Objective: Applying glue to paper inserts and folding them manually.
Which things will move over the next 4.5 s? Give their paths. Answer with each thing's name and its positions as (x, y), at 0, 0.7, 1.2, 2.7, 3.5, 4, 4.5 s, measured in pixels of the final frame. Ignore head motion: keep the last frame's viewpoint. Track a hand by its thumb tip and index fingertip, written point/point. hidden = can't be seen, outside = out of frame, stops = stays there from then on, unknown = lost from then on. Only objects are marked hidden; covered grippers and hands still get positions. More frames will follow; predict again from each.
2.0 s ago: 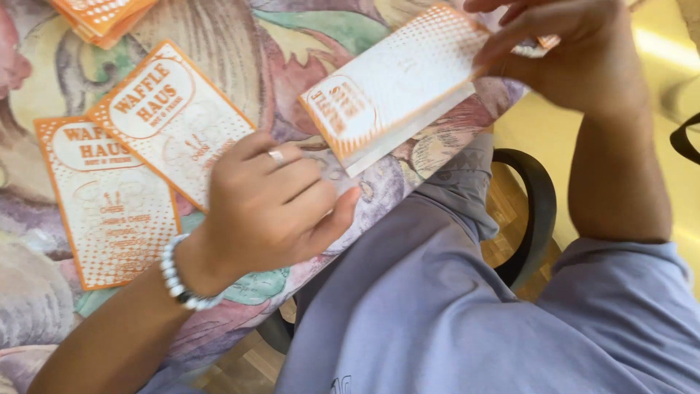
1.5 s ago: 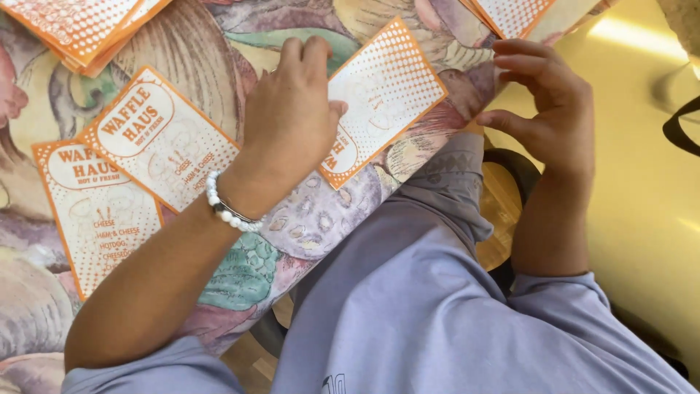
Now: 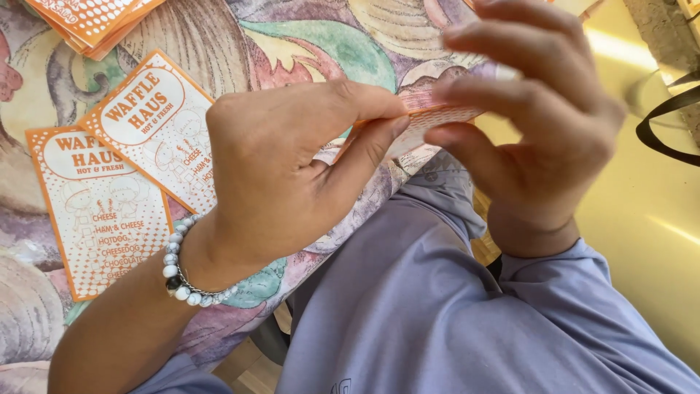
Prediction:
orange and white Waffle Haus paper sleeve: (421, 118) (419, 104) (388, 127) (414, 97) (370, 89) (364, 95) (373, 89)
left hand: (399, 111)/(402, 110) (360, 87)/(352, 89) (389, 114)/(374, 87) (332, 54)/(319, 47) (375, 158)/(344, 85) (356, 170)/(329, 89) (348, 167)/(327, 92)
right hand: (432, 133)/(437, 87) (460, 71)/(486, 38) (381, 94)/(396, 57) (539, 31)/(560, 18) (359, 109)/(354, 63) (371, 95)/(385, 35) (411, 67)/(411, 26)

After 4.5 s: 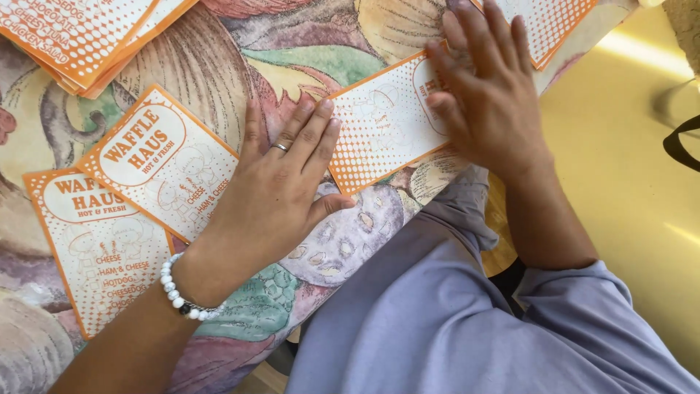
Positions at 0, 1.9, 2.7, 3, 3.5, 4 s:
orange and white Waffle Haus paper sleeve: (388, 123) outside stops
orange and white Waffle Haus paper sleeve: (164, 164) (191, 174) (183, 181) (202, 189) (310, 193) (331, 111)
left hand: (361, 205)/(338, 122) (284, 230)/(266, 207) (267, 226)/(257, 183) (259, 236)/(253, 200) (304, 286)/(258, 374) (311, 232)/(225, 169)

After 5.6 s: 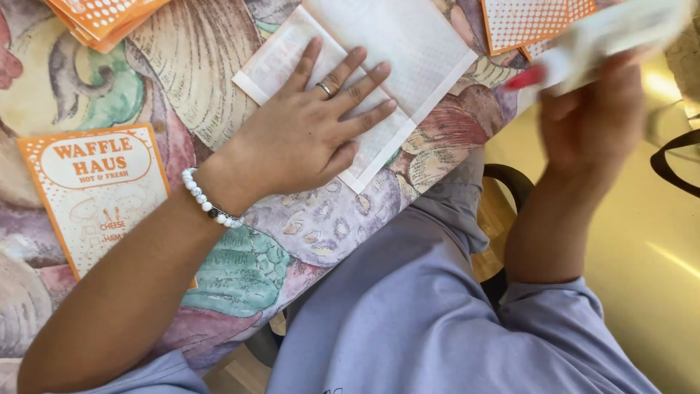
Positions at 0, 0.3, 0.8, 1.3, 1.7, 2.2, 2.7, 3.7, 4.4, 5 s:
orange and white Waffle Haus paper sleeve: (366, 71) (363, 79) (353, 81) (362, 90) (364, 96) (366, 96) (371, 96) (372, 96) (369, 97) (359, 92)
white glue bottle with red nozzle: (612, 38) (537, 136) (426, 163) (441, 149) (421, 171) (414, 177) (436, 155) (494, 115) (491, 126) (529, 120)
left hand: (365, 149)/(397, 104) (368, 183)/(393, 108) (353, 187)/(387, 117) (349, 179)/(385, 117) (350, 181)/(384, 116) (351, 181)/(384, 113) (352, 178)/(385, 113) (349, 178)/(385, 112) (351, 182)/(385, 113) (367, 179)/(384, 99)
right hand: (656, 57)/(605, 14) (525, 142)/(572, 105) (417, 159)/(446, 134) (444, 145)/(481, 139) (423, 161)/(457, 140) (417, 170)/(456, 147) (438, 147)/(495, 133) (494, 112)/(552, 113) (477, 123)/(535, 122) (548, 110)/(580, 108)

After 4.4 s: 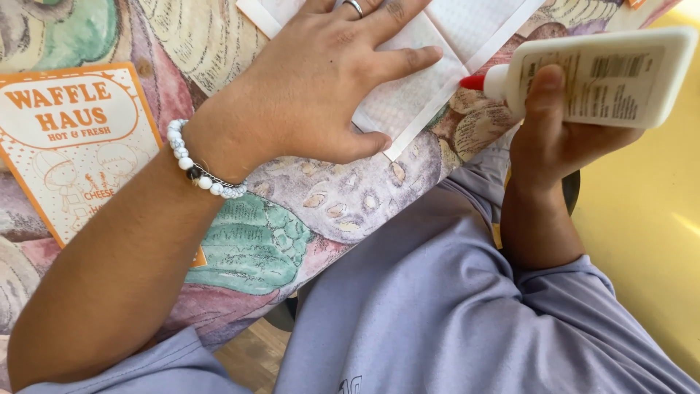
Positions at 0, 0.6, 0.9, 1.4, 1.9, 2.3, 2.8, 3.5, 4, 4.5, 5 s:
orange and white Waffle Haus paper sleeve: (416, 33) (403, 24) (404, 23) (381, 15) (383, 9) (383, 9) (380, 18) (384, 27) (393, 26) (392, 23) (389, 18)
white glue bottle with red nozzle: (596, 79) (658, 71) (671, 72) (675, 84) (552, 111) (504, 135) (531, 106) (554, 95) (601, 52) (612, 30) (615, 28)
left hand: (382, 144)/(434, 56) (402, 141)/(435, 36) (344, 87)/(420, 46) (402, 137)/(431, 68) (425, 85)/(448, 15) (385, 135)/(414, 47) stops
right hand: (544, 74)/(629, 75) (660, 58)/(699, 58) (661, 65)/(697, 72) (646, 76)/(692, 72) (518, 107)/(567, 78) (463, 134)/(514, 103) (492, 102)/(527, 78) (506, 90)/(556, 68) (576, 46)/(643, 36) (603, 15)/(650, 9) (600, 11)/(629, 21)

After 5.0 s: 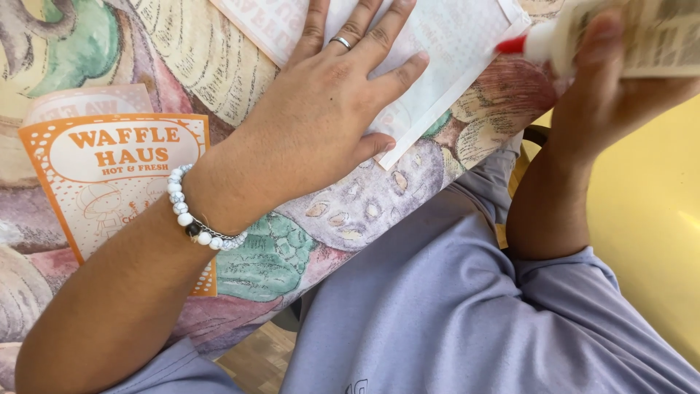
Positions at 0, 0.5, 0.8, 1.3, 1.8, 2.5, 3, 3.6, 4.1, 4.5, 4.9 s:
orange and white Waffle Haus paper sleeve: (394, 27) (379, 20) (370, 21) (386, 24) (382, 8) (459, 34) (429, 64) (464, 69) (579, 135) (569, 166) (562, 173)
white glue bottle with red nozzle: (626, 35) (631, 41) (643, 42) outside outside hidden hidden hidden hidden hidden hidden
left hand: (385, 145)/(422, 61) (381, 150)/(421, 63) (381, 150)/(421, 64) (342, 17)/outside (307, 11)/outside (437, 133)/(407, 79) (352, 72)/outside (403, 110)/(419, 42) (501, 182)/(498, 88) (502, 177)/(499, 135) (506, 176)/(510, 140)
right hand: (610, 17)/(640, 27) (603, 31)/(692, 30) (611, 26)/(684, 31) outside outside outside outside (643, 7)/outside (531, 132)/outside (636, 135)/outside (651, 128)/outside

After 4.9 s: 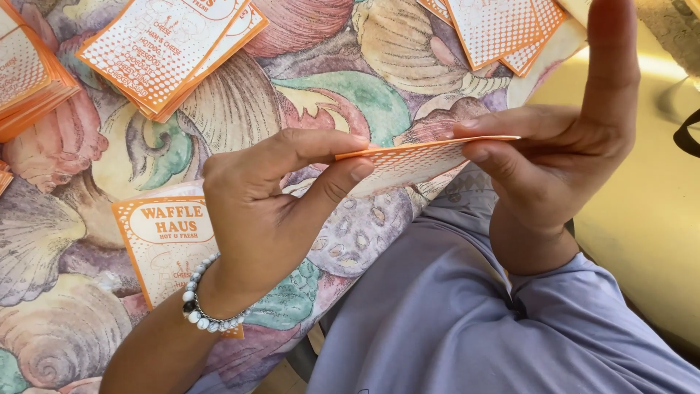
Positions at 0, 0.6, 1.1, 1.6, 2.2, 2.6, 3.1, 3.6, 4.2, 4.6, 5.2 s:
orange and white Waffle Haus paper sleeve: (416, 162) (412, 171) (408, 164) (383, 163) (397, 170) (384, 140) (414, 153) (424, 135) (422, 136) (417, 133) (391, 113)
left hand: (367, 161)/(359, 143) (360, 160)/(352, 153) (351, 153)/(346, 148) (368, 163)/(364, 154) (369, 175)/(368, 171) (294, 137)/(294, 122) (358, 143)/(345, 130) (345, 133)/(339, 129) (336, 124)/(334, 119) (332, 123)/(327, 118) (355, 131)/(346, 96)
right hand: (471, 134)/(569, 22) (473, 142)/(504, 74) (536, 82)/(526, 76) (394, 159)/(398, 134) (409, 163)/(416, 150) (422, 170)/(466, 61) (456, 145)/(475, 43) (500, 96)/outside (501, 94)/(586, 5) (499, 80)/outside (410, 65)/(412, 60)

